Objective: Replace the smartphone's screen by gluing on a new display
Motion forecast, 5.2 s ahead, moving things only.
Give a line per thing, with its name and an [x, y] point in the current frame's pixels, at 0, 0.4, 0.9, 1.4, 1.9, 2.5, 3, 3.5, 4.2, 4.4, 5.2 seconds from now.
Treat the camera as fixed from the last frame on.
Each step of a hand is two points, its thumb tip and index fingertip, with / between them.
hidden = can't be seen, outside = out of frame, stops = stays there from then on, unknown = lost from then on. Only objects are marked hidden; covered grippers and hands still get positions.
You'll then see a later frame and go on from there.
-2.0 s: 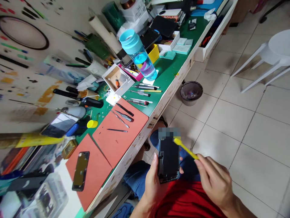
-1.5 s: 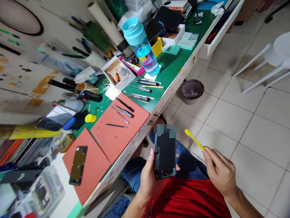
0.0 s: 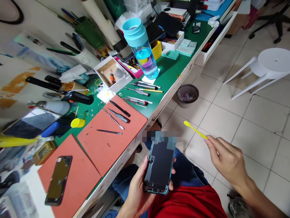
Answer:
black display panel with silver-blue backing: [160, 166] [160, 168] [161, 170] [162, 164] [160, 153] [162, 150] [159, 147] [158, 147] [143, 150] [136, 155] [103, 171]
yellow toothbrush: [197, 131] [189, 145] [197, 135] [187, 169] [163, 178] [163, 168] [171, 191] [166, 196] [174, 167] [165, 176] outside
left hand: [151, 157]/[170, 158] [152, 158]/[172, 160] [151, 158]/[173, 161] [150, 155]/[172, 156] [149, 150]/[167, 144] [152, 147]/[168, 142] [148, 145]/[165, 138] [146, 145]/[163, 138] [132, 150]/[148, 140] [124, 155]/[140, 142] [85, 176]/[109, 154]
right hand: [208, 148]/[202, 141] [205, 150]/[200, 144] [210, 152]/[205, 145] [212, 173]/[205, 166] [192, 174]/[186, 172] [190, 172]/[182, 169] [193, 177]/[187, 179] [190, 177]/[183, 176] [195, 165]/[189, 163] [190, 168]/[185, 168] [172, 212]/[178, 217]

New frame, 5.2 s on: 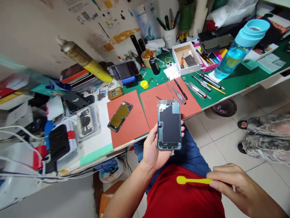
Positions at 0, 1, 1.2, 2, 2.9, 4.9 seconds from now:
black display panel with silver-blue backing: [169, 126] [142, 122] [145, 123] [149, 122] [140, 131] [143, 120]
yellow toothbrush: [197, 180] [245, 81] [248, 76] [240, 78] stops
left hand: [159, 122]/[175, 117] [132, 122]/[142, 114] [135, 120]/[144, 113] [137, 118]/[149, 112] [122, 126]/[135, 121] [137, 130]/[129, 117]
right hand: [210, 181]/[210, 188] [251, 89]/[249, 88] [250, 81]/[257, 81] [156, 122]/[156, 121] [143, 131]/[146, 130] [168, 68]/[173, 66]

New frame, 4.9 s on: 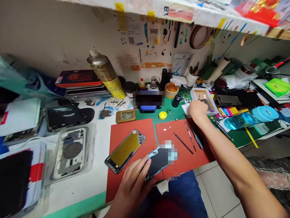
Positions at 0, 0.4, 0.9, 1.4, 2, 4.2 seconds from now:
white glue tube: hidden [213, 132] [182, 206] [173, 208] [169, 207] [150, 197]
small white glue cap: hidden hidden [167, 214] [157, 216] hidden hidden
left hand: [151, 176]/[151, 160] [154, 175]/[149, 155] outside/[166, 215] outside [147, 214]/outside [140, 199]/[143, 187]
right hand: [189, 107]/[193, 106] [210, 136]/[210, 134] [177, 210]/[181, 205] [168, 214]/[170, 204] [169, 212]/[167, 204] [209, 132]/[212, 138]

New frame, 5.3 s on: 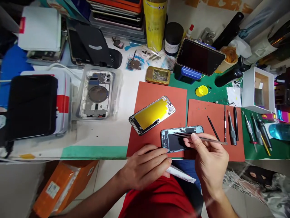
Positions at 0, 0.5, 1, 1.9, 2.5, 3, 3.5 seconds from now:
metal tweezers: [202, 139] [198, 132] [198, 132] [198, 131] [198, 131] [198, 130] [201, 133]
right hand: [193, 136]/[196, 135] [191, 131]/[194, 133] [189, 130]/[192, 132] [189, 130]/[191, 131] [189, 130]/[191, 131] [189, 128]/[191, 130] [191, 132]/[194, 133]

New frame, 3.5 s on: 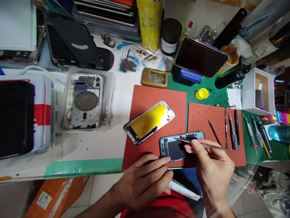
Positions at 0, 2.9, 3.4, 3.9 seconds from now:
white glue tube: [185, 191] [174, 179] [200, 209] [200, 199]
metal tweezers: [205, 145] [251, 126] [246, 135] [246, 135]
left hand: [171, 188]/[172, 176] [160, 173]/[168, 170] [186, 212]/[186, 195] [175, 206]/[177, 198]
right hand: [193, 141]/[196, 141] [253, 145]/[248, 134] outside/[203, 195] [196, 202]/[190, 188]

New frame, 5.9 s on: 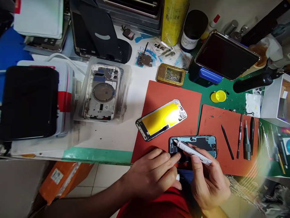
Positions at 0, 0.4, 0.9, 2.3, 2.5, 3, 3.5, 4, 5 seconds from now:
white glue tube: [193, 153] [192, 152] [192, 151] [194, 151] [194, 151] [195, 151] [196, 151] [198, 151] [199, 151]
right hand: [193, 158]/[196, 149] [191, 156]/[195, 148] [191, 155]/[194, 147] [193, 155]/[198, 147] [193, 155]/[197, 147] [194, 154]/[199, 147] [195, 154]/[200, 147] [196, 155]/[202, 147] [199, 154]/[204, 147]

